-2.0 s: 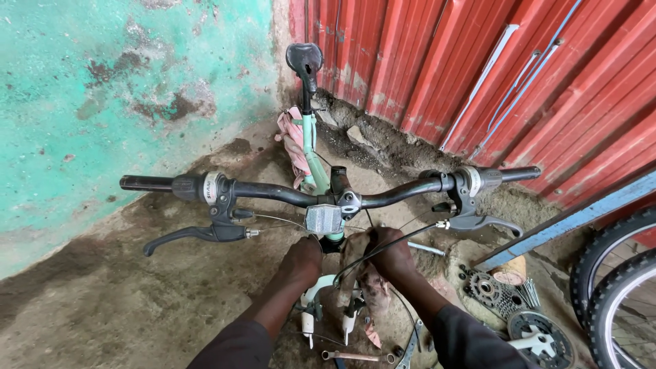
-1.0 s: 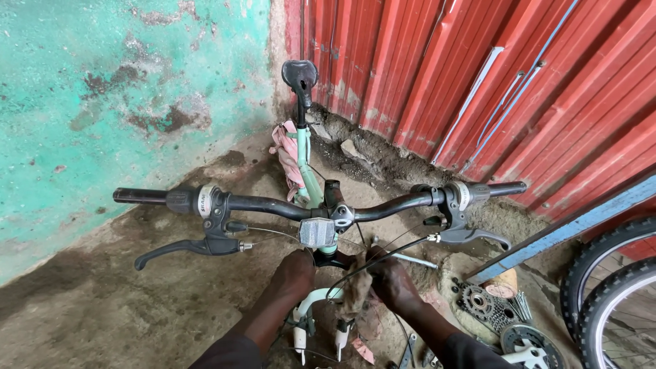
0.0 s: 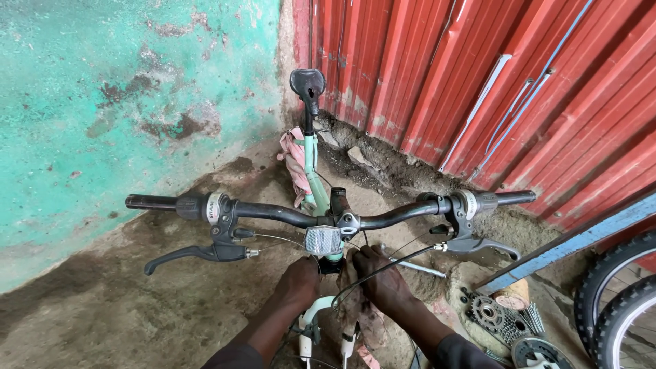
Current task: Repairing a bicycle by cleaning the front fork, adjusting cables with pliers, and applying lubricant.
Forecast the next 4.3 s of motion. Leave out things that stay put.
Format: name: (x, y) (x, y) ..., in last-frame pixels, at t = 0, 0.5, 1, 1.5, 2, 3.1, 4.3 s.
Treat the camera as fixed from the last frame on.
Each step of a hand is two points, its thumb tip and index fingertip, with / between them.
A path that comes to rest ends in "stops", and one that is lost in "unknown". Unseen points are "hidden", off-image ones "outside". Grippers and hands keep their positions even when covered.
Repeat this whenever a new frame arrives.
dirty pinkish-brown rag: (356, 302) (356, 301) (356, 299) (356, 303) (345, 289) (374, 303) (382, 311)
mint green bicycle frame with handlebars and fork: (335, 236) (335, 234) (337, 236) (339, 237) (340, 237) (345, 243) (348, 244)
left hand: (316, 277)/(314, 274) (316, 278)/(314, 272) (314, 278)/(313, 272) (313, 280)/(312, 272) (320, 279)/(321, 271) (329, 271)/(320, 262) (317, 281)/(298, 254)
right hand: (356, 265)/(352, 254) (355, 270)/(354, 257) (366, 266)/(367, 273) (368, 285)/(364, 292) (350, 274)/(349, 264) (338, 246)/(341, 252) (354, 260)/(349, 259)

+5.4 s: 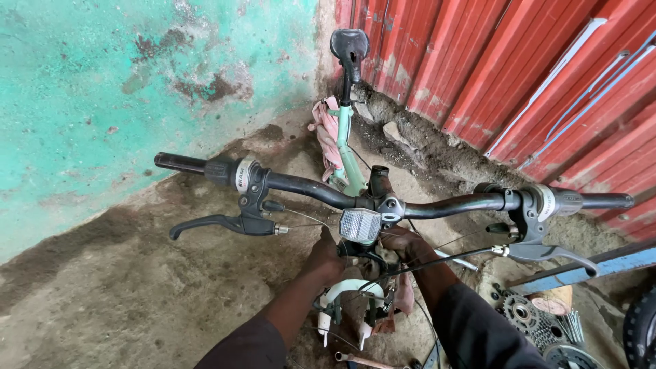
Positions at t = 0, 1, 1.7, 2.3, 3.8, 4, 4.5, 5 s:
dirty pinkish-brown rag: (400, 290) (392, 305) (383, 269) (386, 317) (365, 343) (354, 337) (345, 340) (340, 342)
mint green bicycle frame with handlebars and fork: (373, 219) (367, 212) (369, 207) (367, 205) (364, 214) (365, 212) (361, 213) (368, 219)
left hand: (340, 253)/(321, 228) (334, 252)/(318, 225) (340, 249)/(323, 226) (341, 248)/(323, 225) (343, 298)/(338, 272) (330, 306)/(330, 281) (322, 308)/(325, 285) (318, 291)/(316, 280)
right hand: (384, 247)/(384, 239) (376, 247)/(368, 242) (364, 271)/(352, 250) (375, 257)/(370, 247) (365, 326)/(377, 308) (350, 332)/(371, 295) (342, 335)/(366, 304) (349, 324)/(347, 305)

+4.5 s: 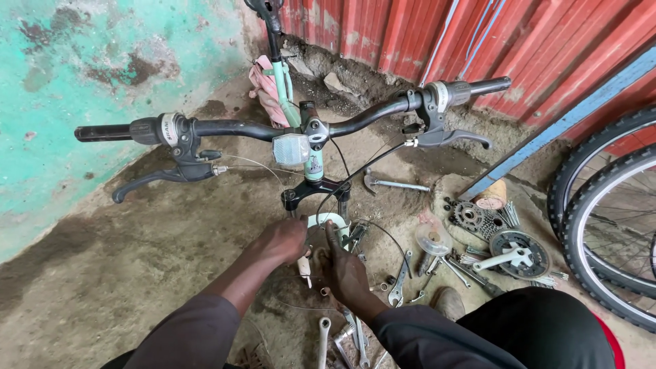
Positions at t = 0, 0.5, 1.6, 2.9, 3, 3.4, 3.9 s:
dirty pinkish-brown rag: (322, 262) (316, 262) (301, 259) (302, 291) (301, 296) (284, 278) (288, 280)
left hand: (299, 246)/(297, 228) (287, 227)/(285, 220) (284, 232)/(274, 229) (283, 244)/(274, 243) (278, 249)/(270, 251) (271, 255)/(277, 255) (270, 254)/(271, 254)
right hand: (318, 258)/(334, 229) (320, 245)/(316, 232) (293, 273)/(286, 264) (315, 263)/(314, 250) (312, 268)/(310, 254) (291, 261)/(283, 268) (298, 263)/(306, 242)

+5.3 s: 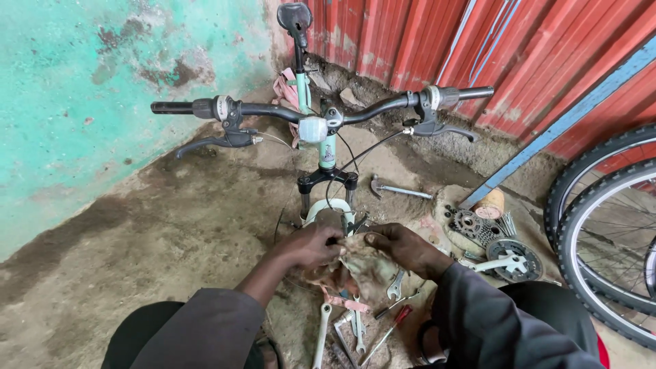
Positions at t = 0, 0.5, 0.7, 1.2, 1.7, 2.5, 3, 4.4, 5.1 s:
dirty pinkish-brown rag: (354, 266) (352, 286) (337, 268) (360, 269) (361, 254) (350, 249) (358, 248) stops
left hand: (337, 256)/(336, 252) (336, 258)/(353, 275) (343, 273)/(350, 272) (355, 239)/(357, 245) (355, 241)/(358, 244) (349, 236)/(347, 237) (354, 230)/(352, 230) (351, 224)/(343, 230) (345, 236)/(338, 235)
right hand: (369, 238)/(367, 253) (351, 286)/(359, 274) (355, 300)/(363, 302) (403, 223)/(403, 214) (402, 216)/(402, 210) (401, 221)/(400, 213) (407, 220)/(408, 213) (393, 228)/(392, 217) (393, 225)/(392, 214)

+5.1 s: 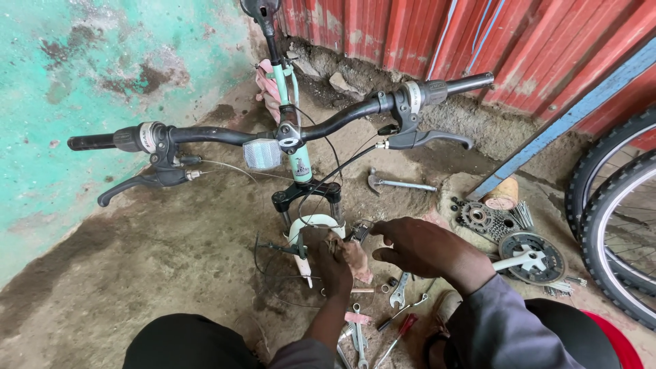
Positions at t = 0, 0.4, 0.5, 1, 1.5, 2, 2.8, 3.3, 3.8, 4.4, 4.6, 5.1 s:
dirty pinkish-brown rag: (354, 260) (354, 265) (353, 265) (352, 271) (351, 289) (348, 272) (352, 267) (353, 267) (354, 265) (352, 274) (351, 265) (349, 270)
left hand: (339, 246)/(332, 244) (332, 238)/(334, 241) (329, 239)/(332, 240) (332, 256)/(326, 252) (343, 281)/(341, 283) (335, 263)/(330, 253) (345, 266)/(327, 256) (344, 260)/(322, 254) (335, 256)/(341, 245) (327, 252)/(338, 253) (339, 258)/(346, 251) (343, 253)/(327, 246)

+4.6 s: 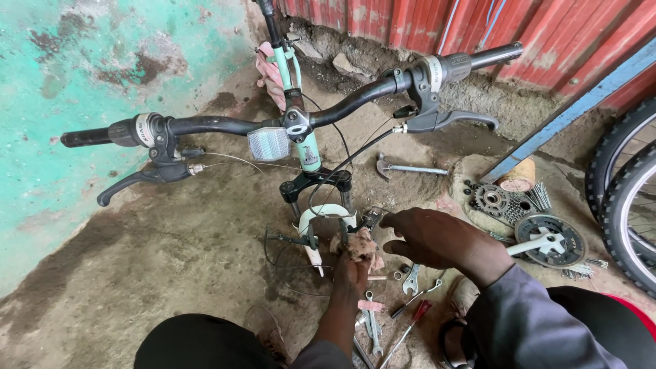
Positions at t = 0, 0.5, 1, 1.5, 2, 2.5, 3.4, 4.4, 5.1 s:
left hand: (347, 244)/(354, 236) (352, 239)/(335, 233) (339, 247)/(330, 241) (336, 233)/(345, 230) (331, 229)/(340, 229) (335, 230)/(342, 236) (336, 230)/(345, 231) (331, 238)/(333, 237) (334, 238)/(336, 229)

